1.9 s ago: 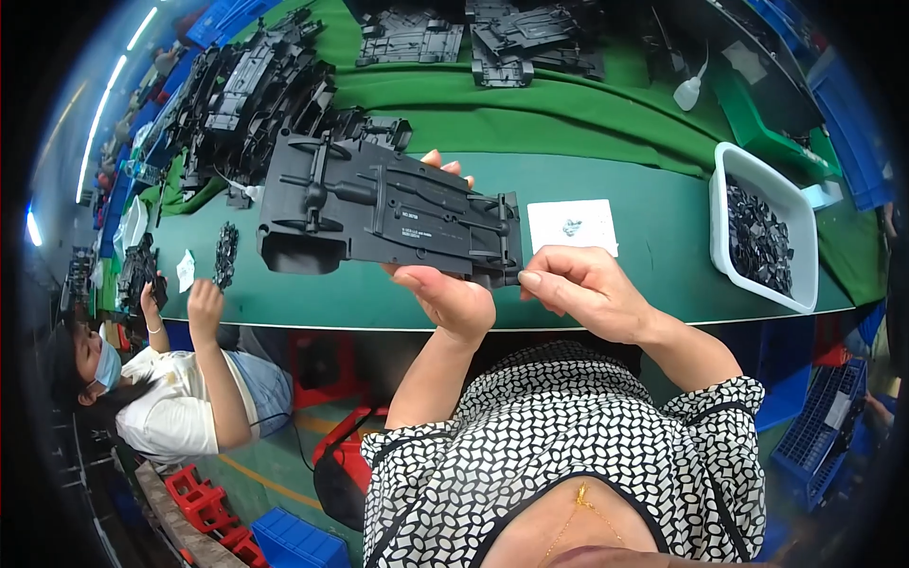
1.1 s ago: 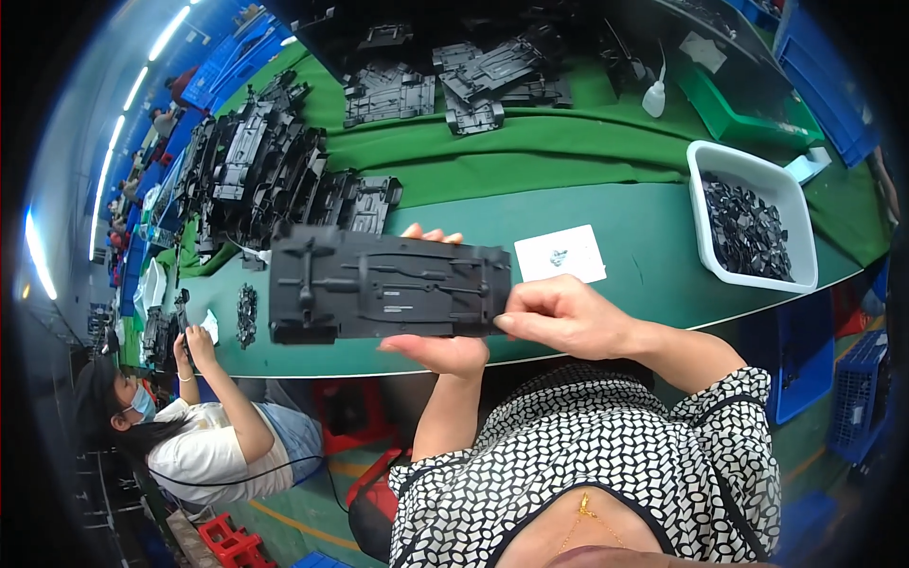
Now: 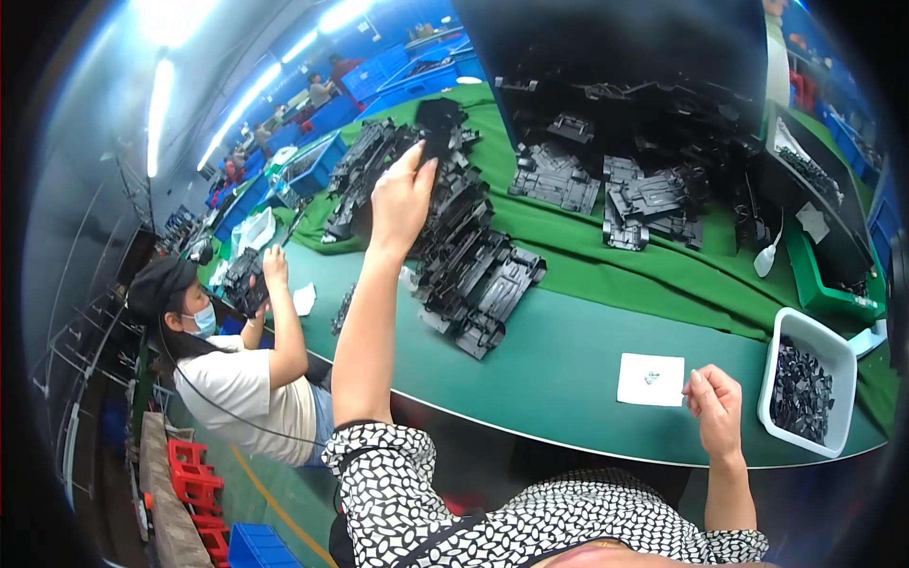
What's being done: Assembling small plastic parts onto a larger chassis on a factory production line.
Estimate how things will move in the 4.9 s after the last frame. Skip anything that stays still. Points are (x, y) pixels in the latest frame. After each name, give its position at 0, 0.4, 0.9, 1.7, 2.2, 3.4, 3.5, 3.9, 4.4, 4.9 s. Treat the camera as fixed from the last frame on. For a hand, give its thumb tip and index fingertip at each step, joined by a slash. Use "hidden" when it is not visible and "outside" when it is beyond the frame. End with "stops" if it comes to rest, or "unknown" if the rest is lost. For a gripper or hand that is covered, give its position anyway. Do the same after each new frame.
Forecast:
black plastic car chassis: (658, 192) (658, 192) (661, 193) (650, 203) (669, 341) (616, 323) (618, 322) (600, 337) (602, 360) (598, 360)
left hand: (434, 166)/(430, 149) (453, 179)/(438, 182) (628, 216)/(618, 177) (592, 244)/(583, 197) (582, 374)/(590, 333) (545, 305)/(605, 279) (545, 303)/(609, 278) (522, 315)/(575, 303) (529, 345)/(580, 337) (528, 346)/(580, 339)
right hand: (695, 375)/(688, 396) (684, 391)/(675, 405) (670, 402)/(665, 408) (684, 401)/(677, 409) (729, 350)/(719, 338) (631, 387)/(615, 371) (630, 388)/(614, 372) (701, 439)/(695, 428) (781, 398)/(782, 393) (780, 398)/(780, 395)

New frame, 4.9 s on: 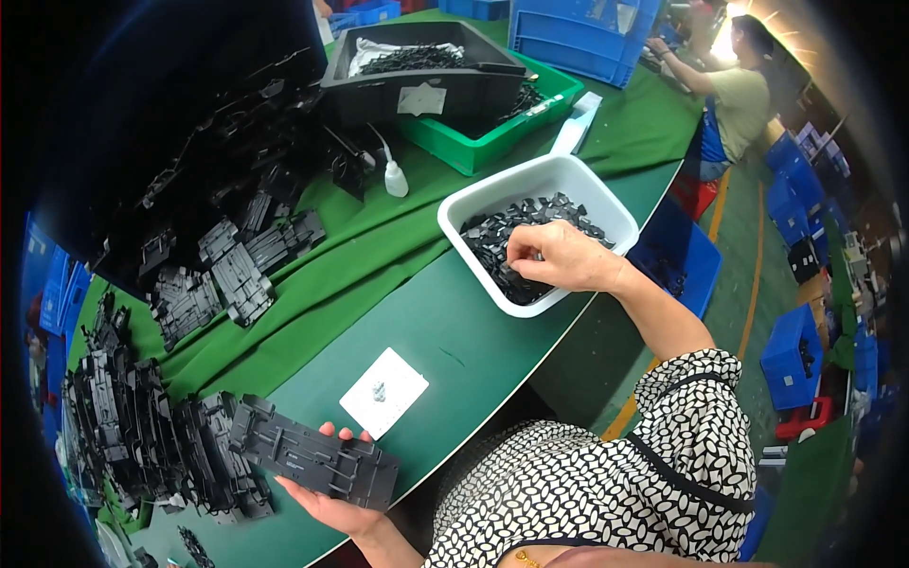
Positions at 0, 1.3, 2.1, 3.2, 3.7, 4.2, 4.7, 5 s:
small black plastic part: hidden (407, 380) (395, 374) (389, 396) (380, 378) (391, 391) (391, 378) (391, 375)
right hand: (524, 265)/(522, 262) (413, 377)/(400, 367) (407, 373)/(393, 368) (393, 386)/(400, 379) (391, 376)/(386, 370) (410, 392)/(404, 388) (393, 369)/(399, 362) (392, 369)/(402, 361)

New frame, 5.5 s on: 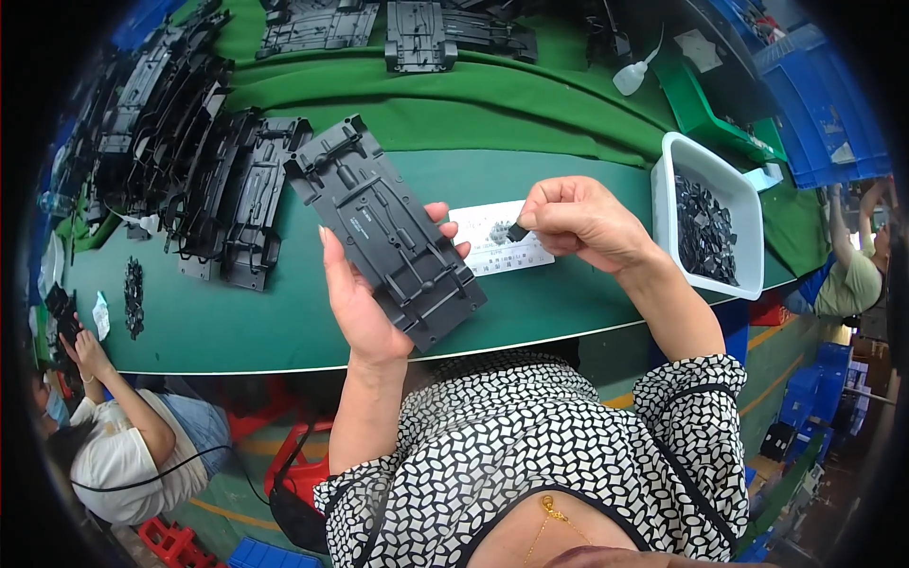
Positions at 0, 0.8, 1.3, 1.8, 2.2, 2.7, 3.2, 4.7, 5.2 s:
black plastic car chassis: (385, 233) (379, 228) (377, 226) (376, 224) (370, 235) (358, 254) (415, 215) (449, 207) (410, 222)
small black plastic part: (517, 231) (482, 289) (478, 290) (476, 287) (472, 292) (489, 289) hidden hidden hidden
left hand: (321, 233)/(409, 195) (309, 240)/(412, 195) (313, 241)/(406, 189) (311, 244)/(412, 192) (301, 265)/(397, 203) (287, 341)/(394, 220) (318, 308)/(450, 196) unknown
right hand: (527, 217)/(533, 229) (517, 306)/(506, 294) (522, 311)/(496, 294) (518, 309)/(492, 291) (506, 305)/(501, 293) (497, 303)/(493, 319) (512, 263)/(509, 291) (541, 253)/(531, 270) (512, 251)/(502, 271)

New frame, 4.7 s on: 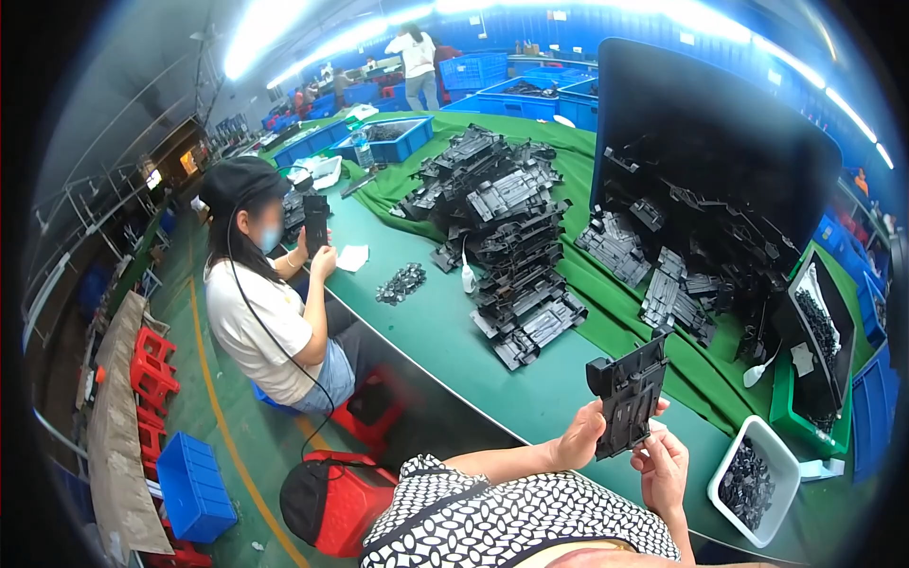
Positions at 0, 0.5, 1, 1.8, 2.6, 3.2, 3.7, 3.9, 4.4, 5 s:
black plastic car chassis: (629, 396) (616, 390) (593, 376) (591, 378) (593, 376) (595, 375) (592, 379) (595, 379) (580, 371) (577, 372)
right hand: (651, 437)/(642, 443) (639, 432)/(629, 439) (756, 501)/(762, 494) (748, 519)/(753, 510) (768, 514)/(768, 505) (746, 480)/(751, 471) (693, 432)/(690, 433) (697, 433)/(693, 432) (712, 436)/(714, 424) (706, 439)/(703, 429)

